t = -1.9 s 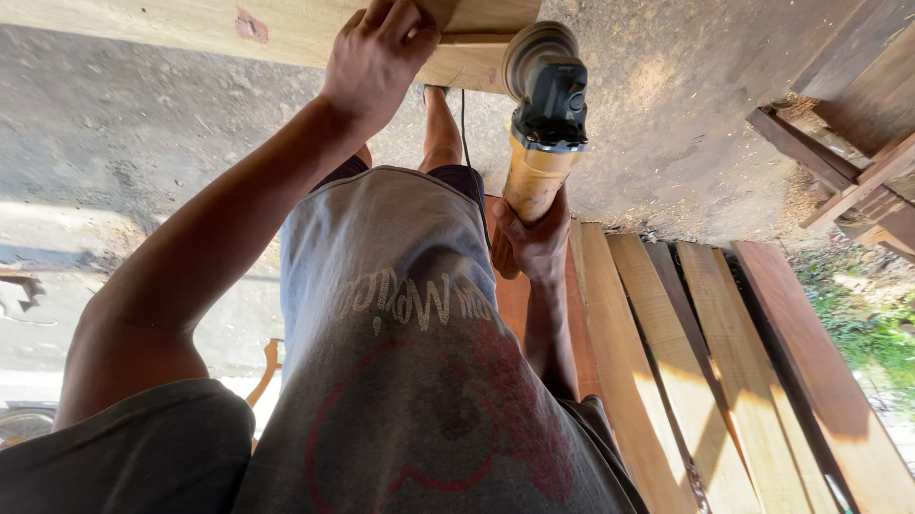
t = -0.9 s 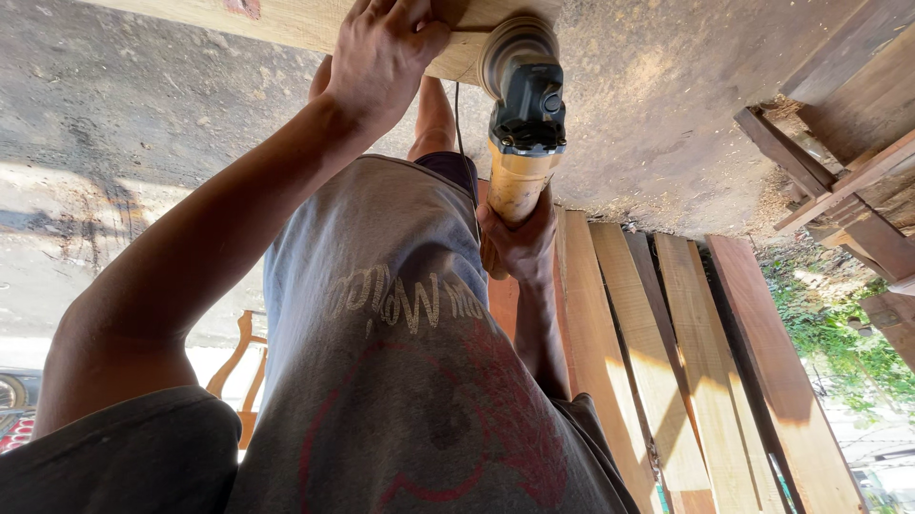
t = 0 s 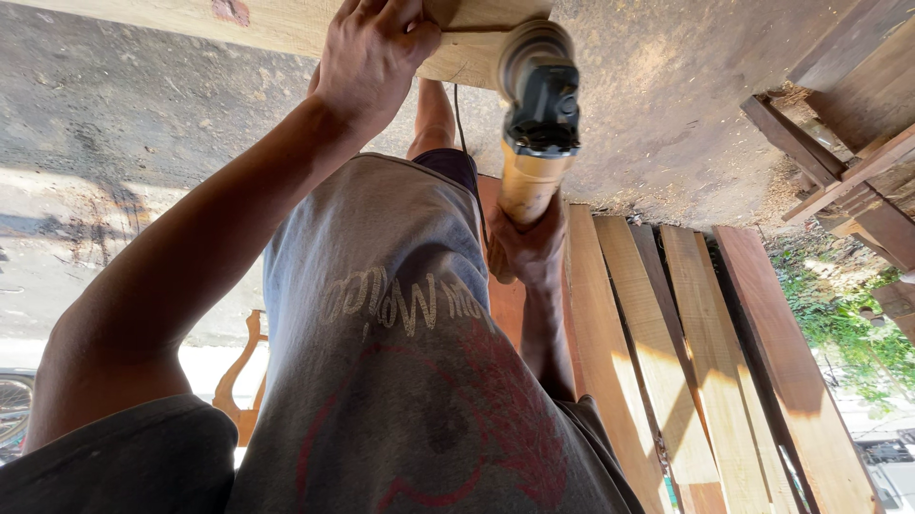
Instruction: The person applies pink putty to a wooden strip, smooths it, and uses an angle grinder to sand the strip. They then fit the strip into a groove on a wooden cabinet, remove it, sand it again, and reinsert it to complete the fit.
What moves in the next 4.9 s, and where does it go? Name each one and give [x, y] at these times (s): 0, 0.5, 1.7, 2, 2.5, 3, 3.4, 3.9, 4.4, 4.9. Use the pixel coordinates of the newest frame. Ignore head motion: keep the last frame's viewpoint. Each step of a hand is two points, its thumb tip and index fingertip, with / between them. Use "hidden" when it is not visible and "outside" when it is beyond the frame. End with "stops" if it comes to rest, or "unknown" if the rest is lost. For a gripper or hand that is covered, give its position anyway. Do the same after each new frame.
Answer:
yellow angle grinder: [538, 150] [532, 151] [611, 183] [549, 169] [502, 150] [505, 154] [552, 158] [614, 182] [634, 186] [607, 175]
left hand: [422, 43]/[419, 48] [426, 34]/[421, 47] [424, 40]/[417, 37] [408, 30]/[412, 29] [409, 48]/[412, 34] [413, 37]/[416, 35] [412, 36]/[410, 31] [404, 41]/[405, 27] [426, 34]/[418, 26] [483, 28]/[486, 30]
right hand: [491, 206]/[519, 183] [489, 206]/[515, 185] [555, 222]/[577, 204] [502, 221]/[531, 197] [462, 210]/[495, 180] [466, 211]/[495, 181] [503, 210]/[529, 190] [557, 221]/[575, 206] [576, 229]/[590, 209] [612, 213]/[570, 183]

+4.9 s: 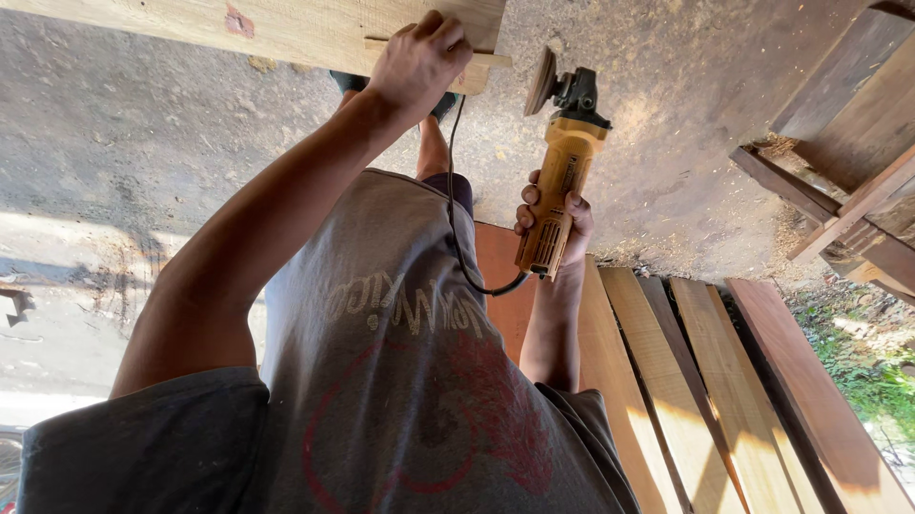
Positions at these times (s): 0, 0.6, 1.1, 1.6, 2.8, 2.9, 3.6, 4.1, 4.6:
yellow angle grinder: [568, 161] [546, 159] [545, 159] [567, 167] [552, 152] [550, 150] [561, 153] [628, 117] [561, 150]
thin wooden strip: [443, 53] [442, 54] [440, 53] [464, 4] [469, 48] [469, 48] [471, 44] [591, 223] [428, 236]
left hand: [455, 50]/[457, 51] [458, 59]/[460, 58] [459, 56]/[460, 60] [449, 35]/outside [446, 30]/[449, 46] [446, 32]/[449, 47] [454, 38]/[448, 38] [562, 240]/[589, 189] [423, 279]/[419, 223]
right hand: [575, 196]/[536, 174] [563, 197]/[519, 178] [562, 196]/[517, 177] [575, 203]/[536, 177] [567, 186]/[522, 169] [566, 186]/[521, 168] [574, 186]/[531, 166] [621, 159]/[583, 146] [553, 187]/[540, 149]

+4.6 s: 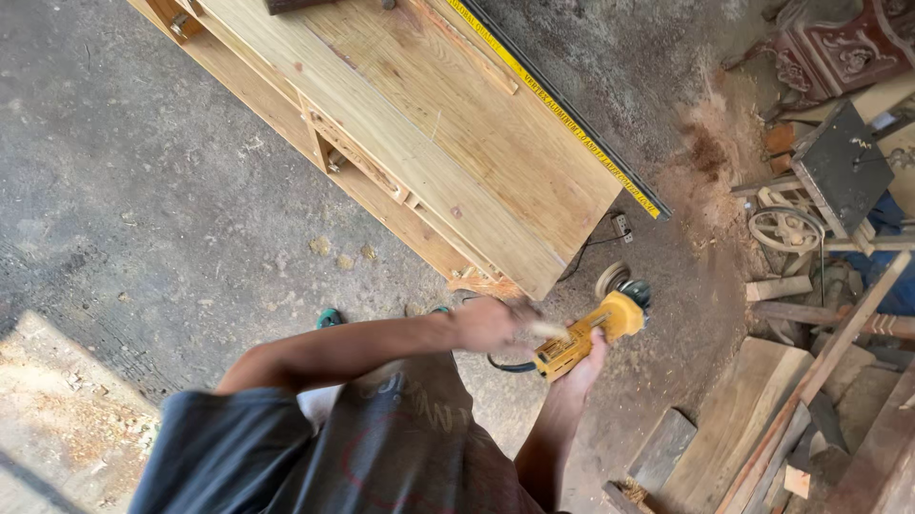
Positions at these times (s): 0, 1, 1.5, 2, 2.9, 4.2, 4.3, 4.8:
yellow angle grinder: [600, 326] [521, 196] [510, 195] [499, 196] [499, 196] hidden hidden hidden
thin wooden strip: [540, 328] [247, 369] [251, 350] [120, 281] outside outside outside outside
left hand: [524, 355]/[531, 323] [252, 369]/[266, 367] [256, 345]/[264, 343] [113, 271]/[110, 274] outside outside outside outside
right hand: [600, 337]/[589, 322] [514, 220]/[536, 181] [498, 219]/[525, 182] [437, 198]/[471, 171] outside outside outside outside

